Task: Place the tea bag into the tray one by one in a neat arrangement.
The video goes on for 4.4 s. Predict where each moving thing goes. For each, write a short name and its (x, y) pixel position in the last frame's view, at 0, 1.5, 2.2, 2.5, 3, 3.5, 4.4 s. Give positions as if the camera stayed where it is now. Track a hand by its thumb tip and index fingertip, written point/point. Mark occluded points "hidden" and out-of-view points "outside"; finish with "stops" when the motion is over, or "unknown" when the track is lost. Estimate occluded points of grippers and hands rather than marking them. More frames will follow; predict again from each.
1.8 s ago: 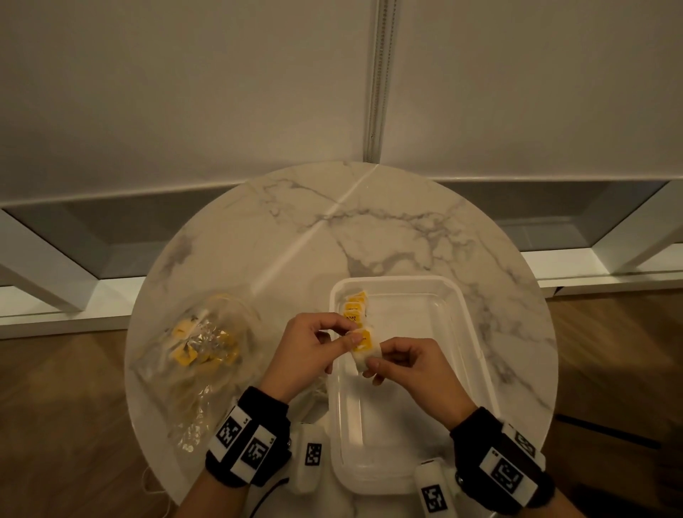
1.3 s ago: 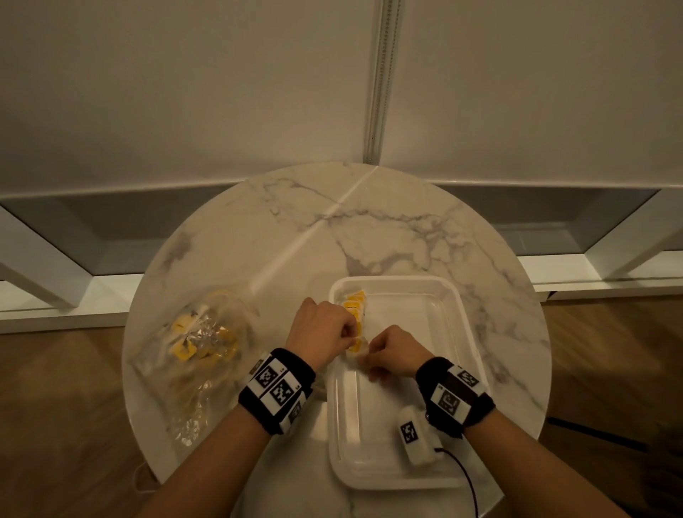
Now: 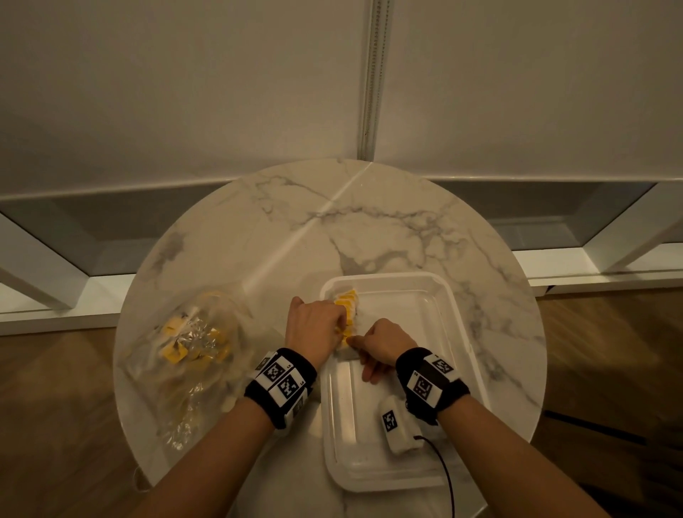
clear plastic bag of tea bags: (190, 361) (203, 378) (200, 382) (194, 375) stops
tea bag with yellow tag: hidden hidden (297, 420) (307, 406) (333, 446) (359, 448) (367, 423)
left hand: (339, 323)/(342, 321) (253, 443)/(238, 449) (282, 443)/(278, 427) (312, 403)/(304, 412) (337, 446)/(348, 437) (363, 452)/(361, 435) (360, 399)/(363, 401)
right hand: (347, 340)/(359, 363) (269, 436)/(253, 436) (275, 477)/(262, 477) (315, 473)/(304, 483) (345, 428)/(338, 439) (366, 431)/(357, 431) (362, 414)/(357, 425)

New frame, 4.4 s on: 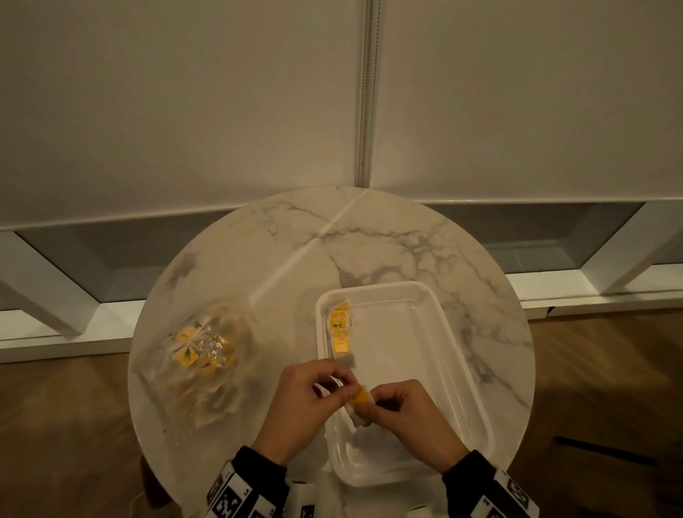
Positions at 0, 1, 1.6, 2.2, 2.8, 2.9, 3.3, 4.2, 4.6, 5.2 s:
clear plastic bag of tea bags: (203, 374) (203, 374) (203, 374) (203, 374) (210, 369) (208, 372) (194, 359) (198, 344) (195, 341) (210, 347)
tea bag with yellow tag: (360, 404) (347, 365) (346, 364) (345, 364) (339, 360) stops
left hand: (354, 389)/(357, 388) (347, 357)/(351, 350) (333, 360)/(326, 334) (331, 360)/(323, 337) (259, 440)/(253, 419) (247, 427)/(247, 431) (207, 370)/(203, 369) (201, 336)/(195, 341) (210, 329)/(207, 335) (201, 337)/(198, 340)
right hand: (356, 403)/(352, 412) (354, 370)/(356, 377) (353, 366)/(361, 378) (352, 362)/(363, 379) (283, 385)/(282, 401) (263, 406)/(257, 416) (223, 403)/(209, 409) (218, 371)/(215, 368) (220, 363)/(213, 366) (212, 392)/(212, 383)

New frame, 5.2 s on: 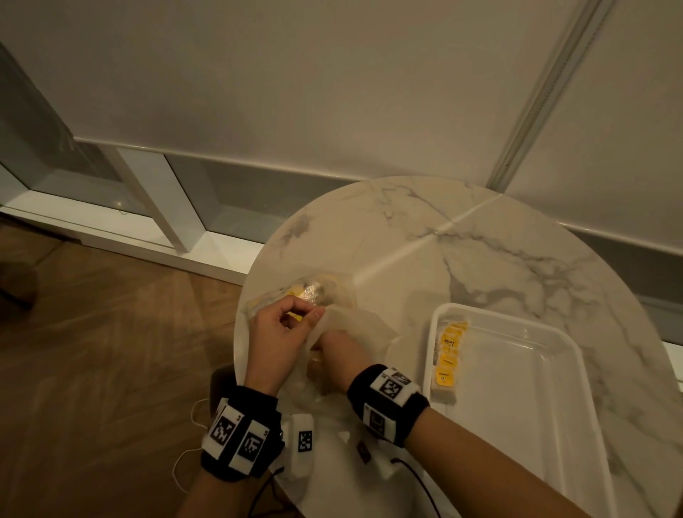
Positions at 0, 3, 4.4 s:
clear plastic bag of tea bags: (318, 318) (313, 335) (313, 335)
bunch of tea bags: hidden (381, 476) (412, 447)
tea bag with yellow tag: hidden (447, 480) (451, 402)
left hand: (319, 310)/(317, 312) (394, 462)/(424, 479) (433, 443)/(431, 419)
right hand: (309, 361)/(308, 351) (445, 444)/(425, 420) (444, 398)/(456, 395)

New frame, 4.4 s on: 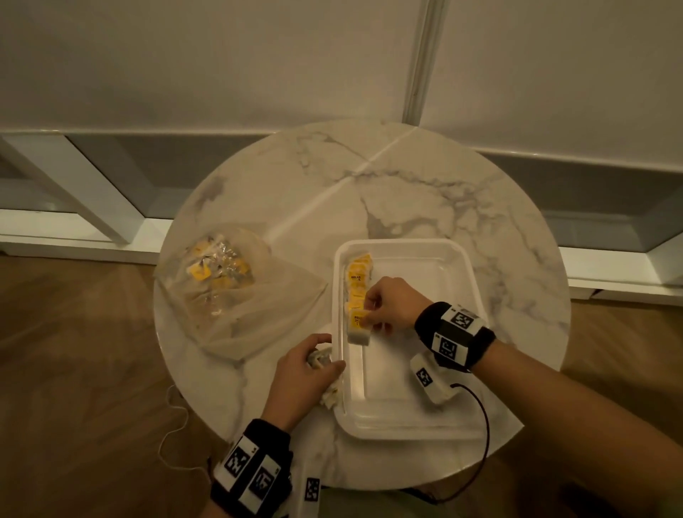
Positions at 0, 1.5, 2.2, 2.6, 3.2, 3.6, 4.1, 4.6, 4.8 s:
bunch of tea bags: (324, 370) (316, 350) (352, 363) (359, 364) (370, 370) (351, 359) (360, 347) (327, 363) (323, 369)
tea bag with yellow tag: hidden hidden (356, 338) (363, 315) (384, 306) (410, 299) (394, 321) (394, 283) (381, 310)
left hand: (345, 362)/(340, 342) (315, 315)/(340, 333) (348, 327)/(375, 334) (358, 331)/(377, 340) (380, 331)/(391, 342) (356, 334)/(363, 332) (381, 326)/(374, 332) (340, 343)/(342, 347) (340, 352)/(341, 352)
right hand: (360, 324)/(369, 319) (312, 371)/(318, 345) (354, 325)/(355, 318) (364, 312)/(354, 302) (388, 297)/(378, 286) (417, 281)/(402, 283) (390, 307)/(385, 290) (393, 287)/(397, 289) (383, 307)/(390, 314)

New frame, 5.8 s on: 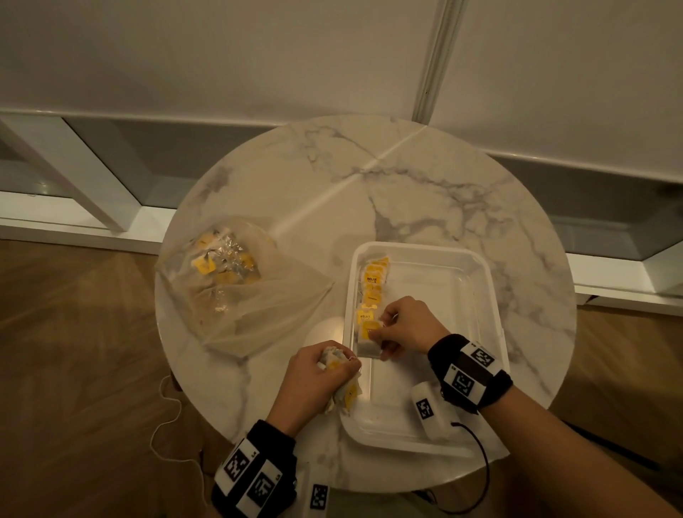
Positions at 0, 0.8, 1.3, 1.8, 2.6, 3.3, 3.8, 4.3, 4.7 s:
bunch of tea bags: (339, 376) (339, 376) (329, 378) (333, 377) (328, 358) (333, 361) stops
tea bag with yellow tag: hidden hidden (345, 372) (389, 356) (390, 353) (364, 350) (362, 345) (364, 341) (365, 330)
left hand: (356, 363)/(355, 365) (356, 360)/(355, 364) (334, 329)/(346, 349) (334, 332)/(341, 347) (348, 353)/(348, 357) (354, 364)/(351, 364) stops
right hand: (372, 337)/(386, 331) (366, 332)/(382, 336) (361, 344)/(371, 354) (374, 351)/(387, 350) (383, 339)/(385, 346) (366, 341)/(368, 335) (358, 336)/(383, 323) (362, 347)/(389, 338) (359, 334)/(388, 326)

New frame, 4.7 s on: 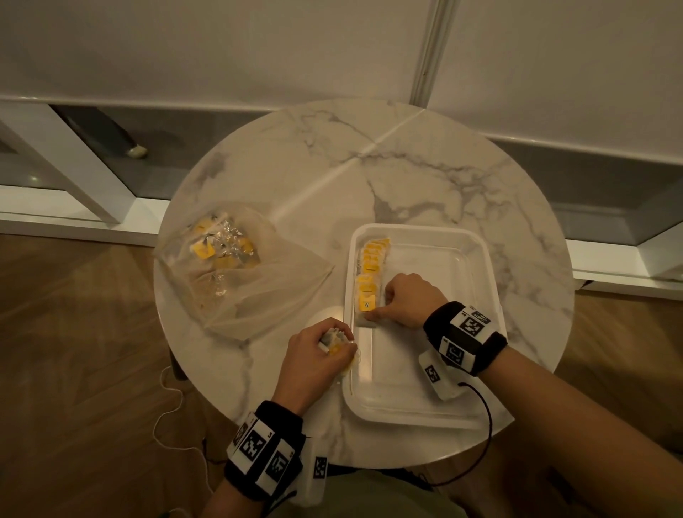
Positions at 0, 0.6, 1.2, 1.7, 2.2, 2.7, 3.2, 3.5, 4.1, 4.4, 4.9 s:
bunch of tea bags: (336, 344) (337, 343) (332, 350) (340, 354) (323, 335) (333, 337) (333, 335) (334, 334) (330, 356) (341, 358) (349, 366)
tea bag with yellow tag: hidden hidden (335, 327) (372, 308) (388, 310) (368, 330) (366, 322) (366, 324) (368, 312) (369, 305) hidden
tea bag with yellow tag: hidden hidden hidden hidden hidden hidden hidden hidden (334, 332) (347, 330) (376, 304)
left hand: (351, 346)/(352, 345) (358, 340)/(348, 347) (321, 307)/(344, 311) (338, 310)/(357, 324) (344, 319)/(340, 315) (354, 341)/(349, 327) (354, 341)/(349, 328) (354, 340)/(348, 329) (318, 304)/(345, 323) (333, 305)/(357, 322) (345, 318)/(368, 338)
right hand: (360, 316)/(389, 308) (360, 312)/(388, 305) (349, 312)/(360, 322) (371, 299)/(375, 304) (388, 298)/(385, 301) (373, 325)/(368, 320) (363, 315)/(377, 304) (362, 312)/(381, 303) (351, 317)/(374, 331) (351, 331)/(358, 338) (384, 300)/(387, 303)

